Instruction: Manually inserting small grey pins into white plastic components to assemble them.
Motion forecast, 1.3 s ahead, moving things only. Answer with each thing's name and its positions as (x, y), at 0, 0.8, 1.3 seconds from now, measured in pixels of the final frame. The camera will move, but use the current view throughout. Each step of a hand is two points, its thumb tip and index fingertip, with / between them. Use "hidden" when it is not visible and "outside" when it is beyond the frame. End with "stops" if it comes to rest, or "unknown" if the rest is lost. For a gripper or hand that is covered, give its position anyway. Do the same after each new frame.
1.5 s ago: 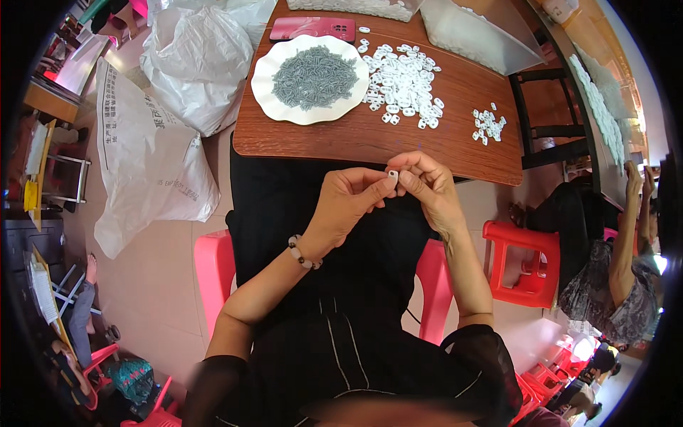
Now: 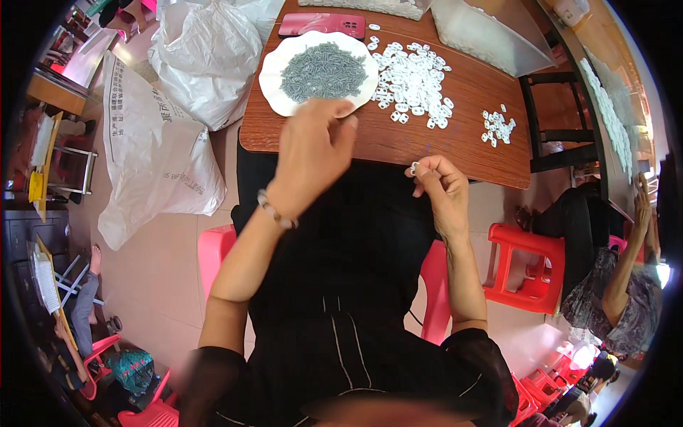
small white plastic component: (414, 169) (404, 174) (398, 177)
left hand: (353, 123)/(350, 114) (334, 87)/(326, 82) (330, 86)/(326, 85)

